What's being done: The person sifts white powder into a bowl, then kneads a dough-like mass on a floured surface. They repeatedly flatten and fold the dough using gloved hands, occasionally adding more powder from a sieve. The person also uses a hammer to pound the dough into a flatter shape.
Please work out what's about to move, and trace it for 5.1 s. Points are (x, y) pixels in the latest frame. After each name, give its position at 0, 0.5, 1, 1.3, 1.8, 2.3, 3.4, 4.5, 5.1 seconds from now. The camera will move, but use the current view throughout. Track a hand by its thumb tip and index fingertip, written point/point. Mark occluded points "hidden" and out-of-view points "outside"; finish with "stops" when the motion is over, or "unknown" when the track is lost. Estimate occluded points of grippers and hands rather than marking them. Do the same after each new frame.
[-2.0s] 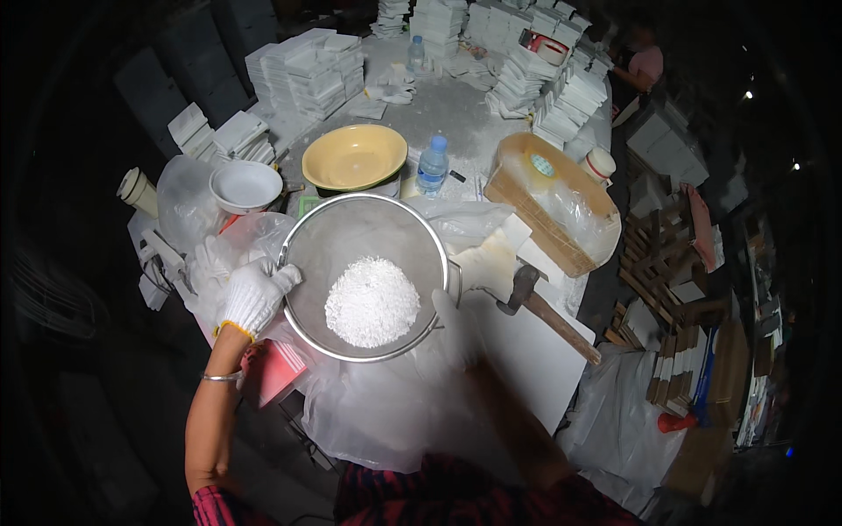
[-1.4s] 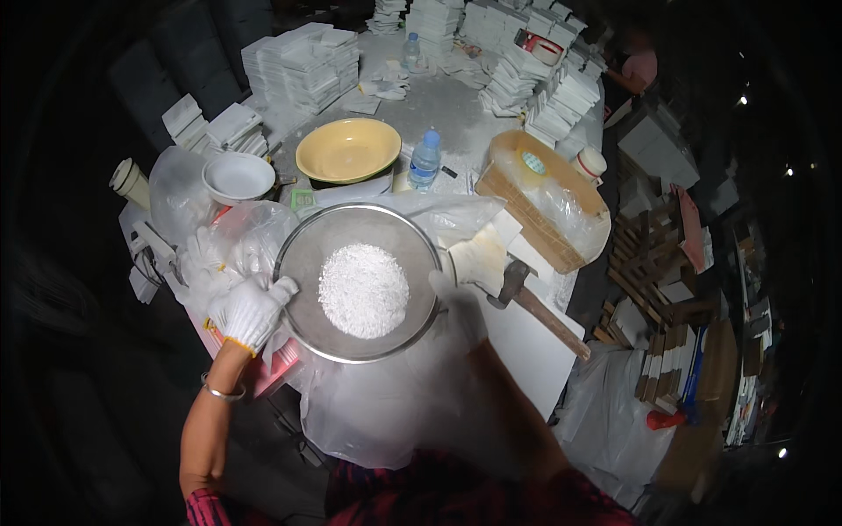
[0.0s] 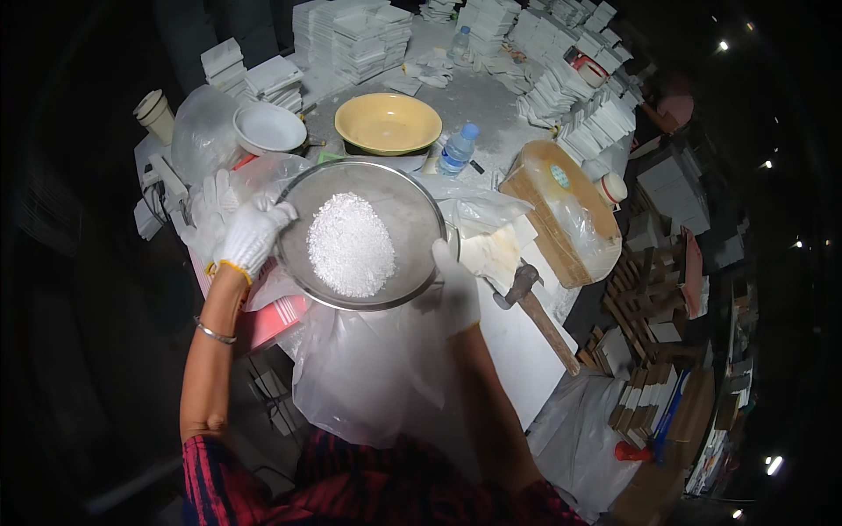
round metal mesh sieve: (360, 234) (381, 250) (376, 230) (376, 233) (374, 252) (405, 242) (382, 278) (359, 270) (383, 278)
left hand: (293, 218)/(282, 234) (313, 226)/(293, 242) (308, 207)/(284, 230) (308, 216)/(285, 234) (303, 225)/(286, 235) (275, 286)/(273, 276) (270, 294)/(271, 283) stops
right hand: (443, 250)/(423, 254) (467, 249)/(445, 245) (453, 251)/(430, 260) (458, 249)/(439, 253) (454, 279)/(428, 285) (482, 291)/(464, 278) (428, 314)/(408, 328) (401, 328)/(397, 322) (429, 319)/(407, 325)

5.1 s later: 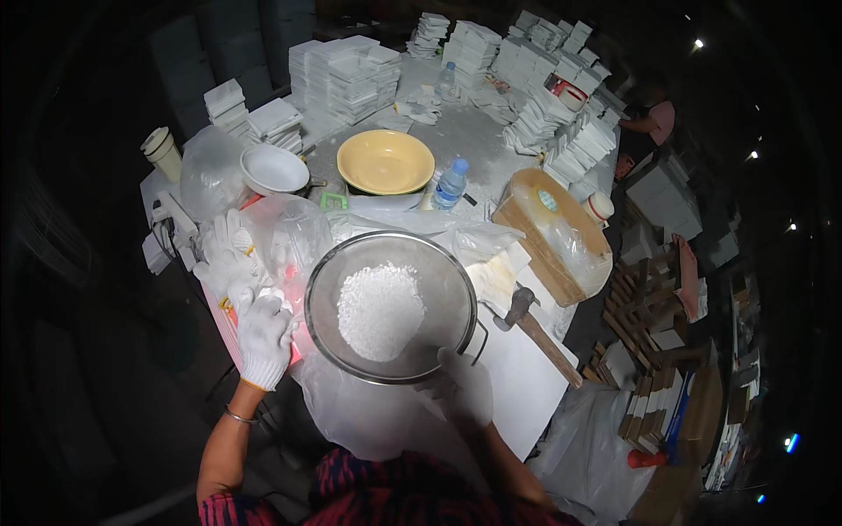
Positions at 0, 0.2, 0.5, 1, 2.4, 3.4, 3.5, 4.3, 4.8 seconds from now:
round metal mesh sieve: (391, 306) (383, 279) (382, 291) (382, 290) (554, 393) (554, 375) (554, 375) (562, 364) (563, 364)
translucent plastic sheet: (366, 401) (366, 401) (366, 401) (366, 401) (408, 308) (375, 295) (375, 295) (364, 265) (362, 264)
left hand: (286, 328)/(284, 318) (286, 328)/(284, 317) (292, 328)/(287, 317) (288, 324)/(283, 314) (371, 301)/(365, 307) (364, 422)/(373, 412) (365, 422)/(371, 413) (266, 269)/(262, 249) (275, 274)/(269, 254)
right hand: (437, 342)/(416, 349) (430, 324)/(408, 329) (441, 334)/(418, 340) (431, 328)/(407, 336) (561, 430)/(558, 440) (560, 409)/(559, 414) (560, 409)/(558, 414) (542, 416)/(558, 422) (547, 418)/(568, 419)

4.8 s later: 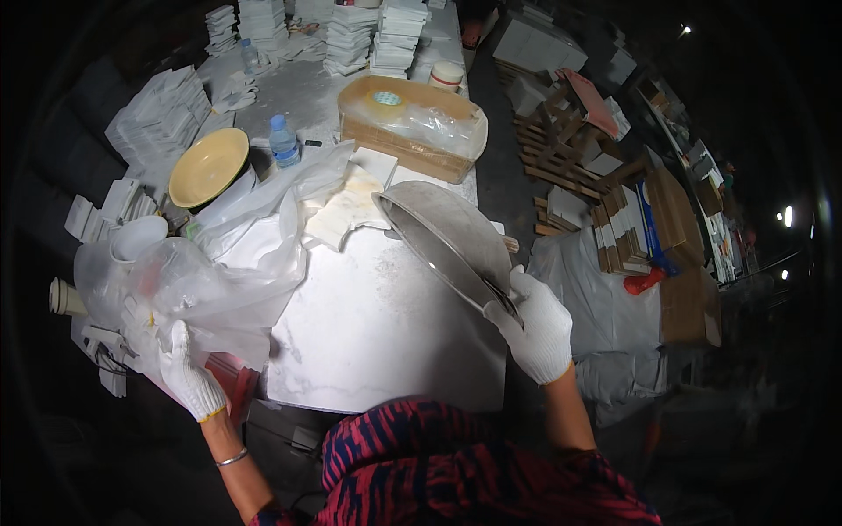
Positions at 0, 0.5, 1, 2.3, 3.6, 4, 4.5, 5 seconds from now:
round metal mesh sieve: (447, 243) (452, 228) (452, 220) (236, 132) (203, 151) stops
translucent plastic sheet: (226, 270) (226, 268) (240, 264) (221, 281) (258, 288) (267, 293) (272, 302) (284, 301)
left hand: (178, 328)/(167, 315) (183, 324)/(170, 314) (176, 322)/(167, 308) (254, 363)/(246, 349) (227, 310)/(226, 295) (198, 256)/(180, 239) (177, 266)/(174, 268) (243, 301)/(245, 299)
right hand: (483, 305)/(509, 293) (494, 291)/(513, 261) (479, 286)/(502, 257) (297, 126)/(293, 143) (285, 277)/(275, 273) (286, 198)/(281, 177) (295, 199)/(292, 198) (301, 232)/(303, 234)

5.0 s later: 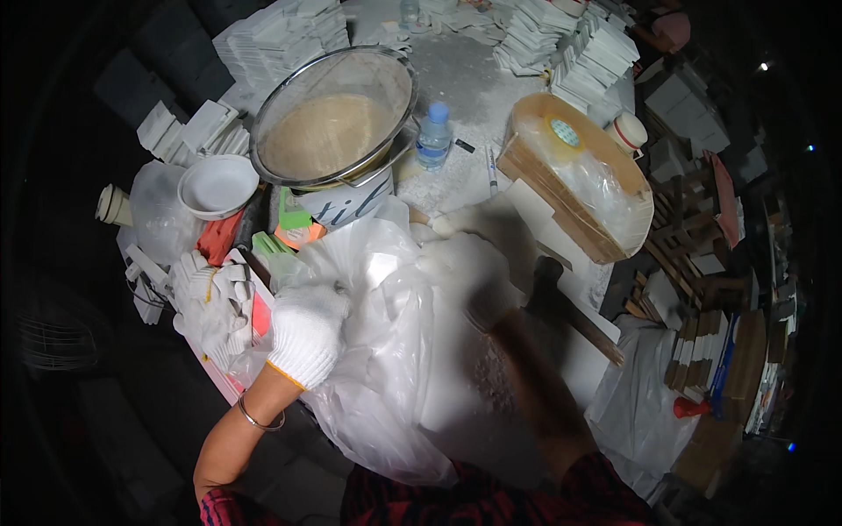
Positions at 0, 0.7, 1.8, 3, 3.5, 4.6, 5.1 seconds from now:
translucent plastic sheet: (375, 329) (369, 334) (374, 317) (314, 270) (342, 284) (345, 278) (349, 275)
left hand: (327, 312)/(330, 311) (297, 307)/(290, 247) (365, 389)/(372, 366) (236, 260)/(182, 207) (364, 342)/(354, 331) (357, 325)/(342, 275) (358, 313)/(344, 289)
right hand: (425, 261)/(425, 263) (442, 280)/(452, 259) (422, 230)/(414, 229) (365, 269)/(375, 269) (383, 245)/(378, 250) (367, 310)/(356, 305) (368, 243)/(373, 235)

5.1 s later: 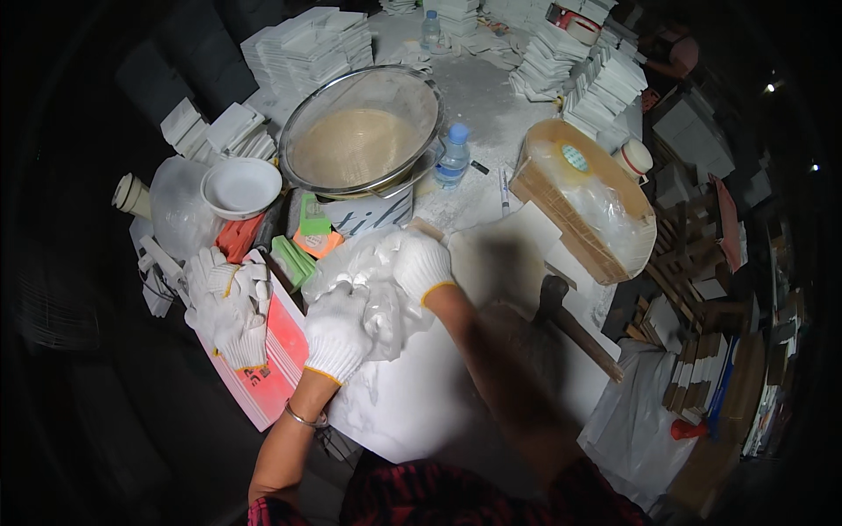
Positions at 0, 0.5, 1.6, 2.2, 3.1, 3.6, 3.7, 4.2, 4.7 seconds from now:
translucent plastic sheet: (368, 283) (381, 262) (385, 269) (386, 268) (379, 296) stops
green sanding block with grey face: (313, 216) (313, 216) hidden (318, 231) (345, 283) (255, 262) (293, 278) (360, 290) (360, 300)
left hand: (372, 321)/(360, 297) (350, 294)/(340, 290) (333, 234)/(305, 210) (322, 258)/(310, 215) (348, 309)/(340, 261) (247, 275)/(246, 243) (258, 271)/(272, 242) (340, 244)/(334, 254) (333, 255)/(319, 251)
right hand: (385, 255)/(391, 248) (343, 309)/(348, 267) (331, 306)/(337, 263) (335, 309)/(340, 266) (373, 388)/(379, 345) (357, 353)/(363, 308) (359, 352)/(365, 309) (361, 378)/(362, 337) (389, 392)/(390, 362)

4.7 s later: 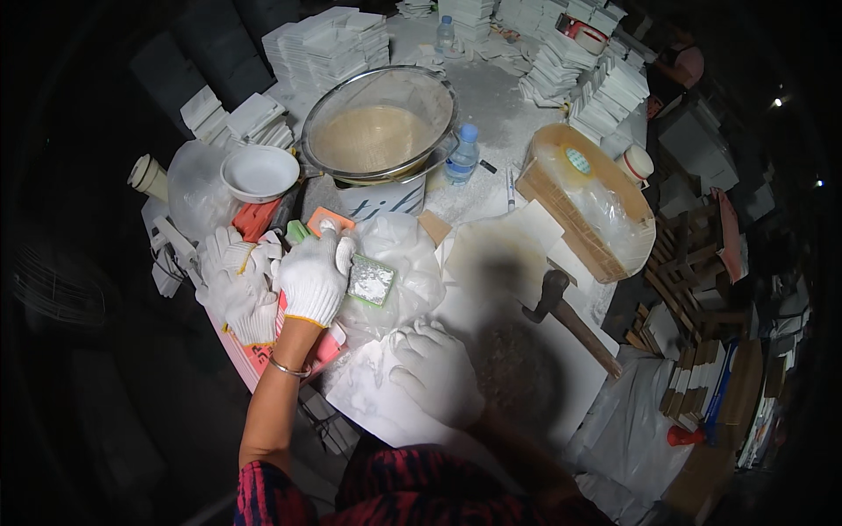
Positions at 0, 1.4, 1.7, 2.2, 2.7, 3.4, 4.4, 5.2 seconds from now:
translucent plastic sheet: (388, 270) (388, 270) (368, 275) (363, 263) (378, 252) (379, 263) (395, 250) (408, 266)
green sanding block with grey face: (370, 280) (401, 373) stops
left hand: (344, 240)/(330, 237) (339, 304)/(303, 239) (346, 290)/(330, 280) (349, 260)/(341, 271) (348, 303)/(340, 291) (303, 299)/(304, 287) (356, 243)/(361, 235) (369, 242)/(370, 232)
right hand: (394, 371)/(396, 343) (401, 378)/(406, 314) (376, 307)/(401, 247) (359, 270)/(360, 261) (350, 311)/(360, 294) (431, 201)/(428, 203) (406, 204)/(401, 202) (395, 227)/(385, 219)

